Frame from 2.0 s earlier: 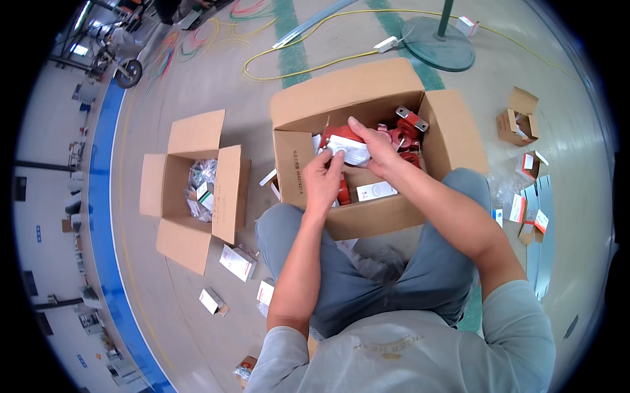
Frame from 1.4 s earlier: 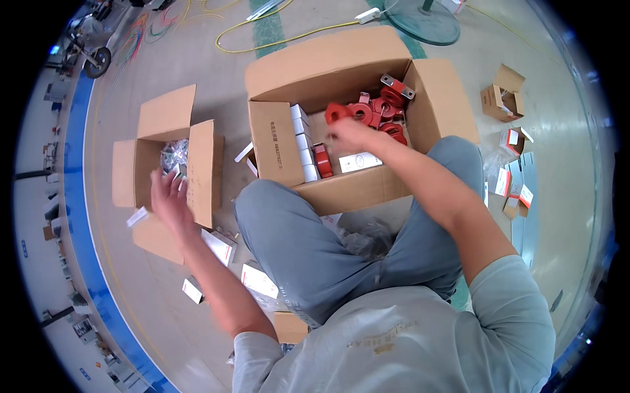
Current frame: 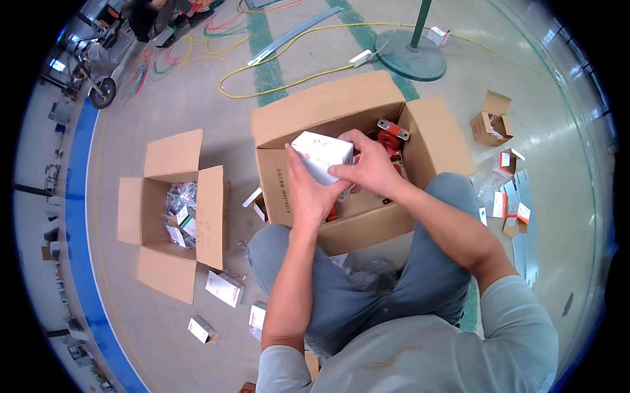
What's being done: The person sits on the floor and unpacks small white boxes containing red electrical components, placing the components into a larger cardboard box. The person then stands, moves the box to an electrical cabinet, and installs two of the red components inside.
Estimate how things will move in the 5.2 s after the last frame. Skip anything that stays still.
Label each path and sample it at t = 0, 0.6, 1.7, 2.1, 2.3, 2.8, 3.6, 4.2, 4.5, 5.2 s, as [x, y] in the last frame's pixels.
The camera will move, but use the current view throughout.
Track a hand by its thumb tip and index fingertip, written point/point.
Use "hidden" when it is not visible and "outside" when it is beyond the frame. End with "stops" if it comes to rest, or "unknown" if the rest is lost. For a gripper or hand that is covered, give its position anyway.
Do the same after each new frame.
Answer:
small white product box: [323, 157] [333, 168] [306, 164] [286, 155] [299, 143] [210, 144] [202, 336] stops
red ring-shaped electrical component: hidden hidden hidden hidden hidden [305, 143] [320, 155] [308, 141] [307, 155] [327, 139]
clear plastic bag: hidden hidden [330, 155] [346, 146] [355, 141] [384, 126] [372, 141] [422, 102] [431, 113] [369, 139]
folded white paper leaflet: hidden hidden hidden hidden hidden [321, 143] [328, 148] [326, 141] [330, 152] [342, 152]
left hand: [350, 179]/[286, 148] [350, 190]/[321, 141] [275, 147]/[308, 139] [276, 145]/[278, 143] [332, 131]/[296, 124] [213, 106]/[211, 122] [294, 138]/[295, 138] [292, 108]/[283, 125] [300, 108]/[298, 134] [237, 145]/[221, 144]
right hand: [335, 169]/[340, 142] [348, 171]/[341, 140] [352, 145]/[334, 124] [336, 121]/[327, 125] [361, 112]/[319, 126] [327, 129]/[310, 126] [359, 110]/[316, 126] [360, 107]/[311, 122] [350, 114]/[308, 134] [346, 121]/[336, 125]

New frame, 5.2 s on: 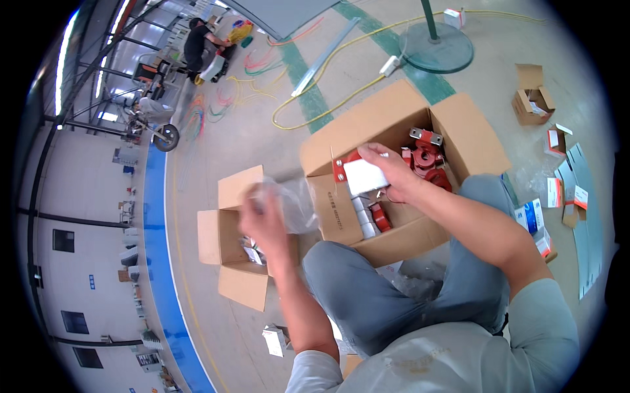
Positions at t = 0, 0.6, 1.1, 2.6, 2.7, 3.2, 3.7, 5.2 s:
red ring-shaped electrical component: [354, 165] [349, 178] [357, 177] [402, 166] stops
clear plastic bag: [290, 204] [352, 222] [327, 209] [297, 329] stops
red ring-shaped electrical component: [380, 217] [380, 217] [380, 217] [380, 217] [380, 217] [380, 217] [379, 225] [413, 195]
left hand: [271, 190]/[260, 190] [351, 185]/[346, 192] [379, 193]/[358, 171] [310, 336]/[295, 332] [318, 332]/[304, 332] [336, 323]/[326, 319] [319, 194]/[310, 185] [317, 194]/[314, 189]
right hand: [361, 149]/[357, 152] [360, 154]/[363, 163] [370, 142]/[364, 163] [408, 176]/[412, 162] [394, 185]/[396, 170] [385, 181]/[387, 174] [368, 233]/[376, 216] [378, 233]/[378, 221]

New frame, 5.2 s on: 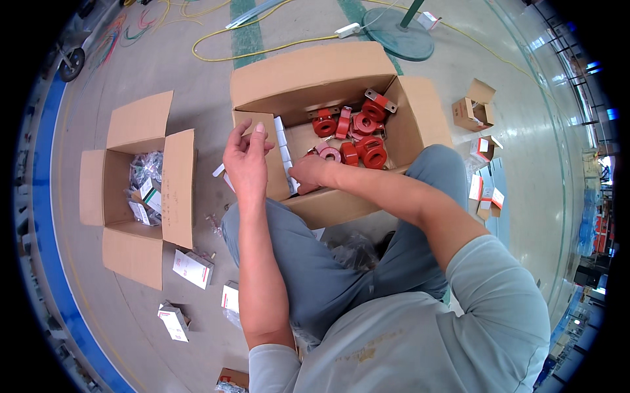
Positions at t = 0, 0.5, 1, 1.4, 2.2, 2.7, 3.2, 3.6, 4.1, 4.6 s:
small white product box: [294, 184] [307, 180] [336, 150] [331, 136] [323, 138] [315, 128] [285, 121] [301, 82] [162, 171] hidden
red ring-shaped electrical component: hidden hidden hidden hidden hidden hidden hidden hidden [305, 148] [310, 135]
clear plastic bag: hidden hidden hidden hidden hidden [322, 124] [314, 131] [308, 138] [300, 146] [304, 133]
folded white paper leaflet: hidden hidden hidden hidden hidden hidden hidden hidden [313, 144] [317, 131]
left hand: [260, 126]/[252, 121] [265, 126]/[256, 122] [343, 184]/[334, 112] [353, 166]/[315, 107] [339, 165]/[315, 105] [269, 114]/[269, 106] [301, 99]/[266, 88] [327, 32]/[275, 22] [130, 150]/[137, 156] [250, 137]/[253, 126]
right hand: [303, 191]/[302, 178] [313, 186]/[302, 175] [349, 124]/[336, 100] [348, 120]/[332, 93] [339, 136]/[329, 92] [355, 111]/[338, 71] [339, 84]/[306, 101] [350, 78]/[312, 84] [321, 126]/[301, 130] [332, 97]/[309, 120]

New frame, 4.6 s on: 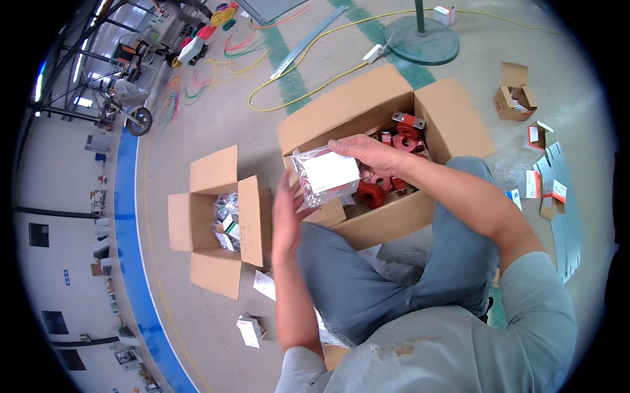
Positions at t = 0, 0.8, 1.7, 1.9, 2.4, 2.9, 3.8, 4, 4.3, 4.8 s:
red ring-shaped electrical component: [326, 175] [313, 167] [314, 166] [311, 168] [303, 172] [355, 176] hidden hidden hidden hidden
clear plastic bag: [321, 175] [311, 161] [303, 167] [300, 171] [296, 173] [346, 178] [234, 348] stops
folded white paper leaflet: [332, 171] [315, 166] [334, 163] [335, 161] [378, 136] [368, 123] [211, 204] hidden hidden hidden
left hand: [281, 184]/[291, 173] [277, 171]/[303, 154] [305, 163]/[306, 159] [293, 165]/[301, 160] [271, 174]/[288, 168] [341, 159]/[334, 150] [278, 318]/[271, 322] [314, 327]/[304, 331] [279, 253]/[269, 249] [300, 189]/[298, 187]
right hand: [332, 142]/[327, 162] [339, 164]/[344, 153] [341, 160]/[341, 160] [344, 154]/[349, 157] [372, 132]/[373, 132] [367, 116]/[367, 114] [226, 199]/[228, 194] [263, 198]/[269, 199] [365, 189]/[363, 178] [341, 211]/[348, 188]

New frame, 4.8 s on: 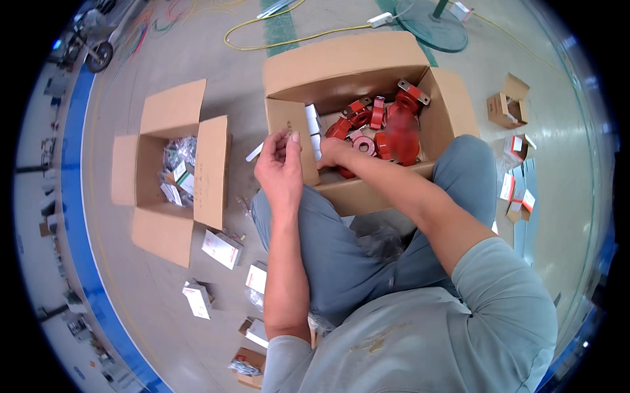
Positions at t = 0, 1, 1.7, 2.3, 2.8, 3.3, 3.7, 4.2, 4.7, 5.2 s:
small white product box: [318, 153] [317, 156] [359, 129] [347, 122] [342, 127] [330, 118] [310, 113] [301, 106] [245, 102] [206, 271]
clear plastic bag: hidden hidden hidden hidden hidden [336, 115] [330, 107] [325, 114] [320, 121] [316, 125]
left hand: [293, 136]/[287, 133] [296, 134]/[293, 131] [322, 141]/[286, 121] [373, 151]/[329, 95] [369, 153]/[342, 97] [370, 153]/[318, 89] [283, 102]/[294, 94] [350, 93]/[312, 80] [293, 48]/[259, 57] [209, 192]/[193, 171]
right hand: [316, 170]/[325, 147] [322, 175]/[316, 165] [366, 133]/[375, 122] [366, 121]/[359, 109] [368, 133]/[362, 83] [385, 102]/[366, 73] [384, 105]/[366, 65] [375, 71]/[346, 83] [354, 87]/[319, 98] [357, 78]/[323, 103]

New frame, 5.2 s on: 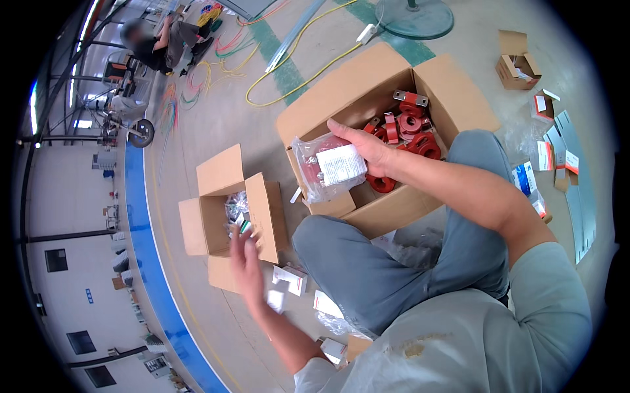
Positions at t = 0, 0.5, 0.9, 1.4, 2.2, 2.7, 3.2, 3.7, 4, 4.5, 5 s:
small white product box: [276, 301] [303, 334] stops
red ring-shaped electrical component: [329, 162] [338, 145] [336, 135] [332, 154] [341, 160] [370, 140] [371, 137] [388, 136] [388, 136] hidden hidden
clear plastic bag: [323, 167] [326, 147] [319, 130] [307, 149] [334, 321] [334, 321] [334, 321] hidden hidden hidden hidden
folded white paper leaflet: [341, 164] [340, 154] [339, 138] [344, 153] [344, 165] [264, 221] hidden hidden hidden hidden hidden
small white product box: hidden hidden hidden hidden hidden [346, 176] [346, 176] [347, 180] [347, 179] [354, 155] [354, 158]
left hand: [249, 239]/[237, 225] [307, 142]/[304, 135] [305, 117]/[299, 129] [260, 101]/[257, 111] [341, 186]/[333, 154] [258, 232]/[260, 234] [298, 312]/[284, 308] [325, 262]/[312, 252] [324, 261]/[312, 252] [380, 188]/[321, 159] [375, 180]/[324, 146]
right hand: [331, 121]/[317, 149] [347, 103]/[314, 134] [357, 90]/[314, 120] [341, 115]/[319, 144] [337, 133]/[334, 148] [358, 155]/[368, 142] [368, 146]/[364, 134] [360, 195]/[352, 181] [358, 194]/[354, 183] [367, 152]/[380, 147] [356, 152]/[354, 145]

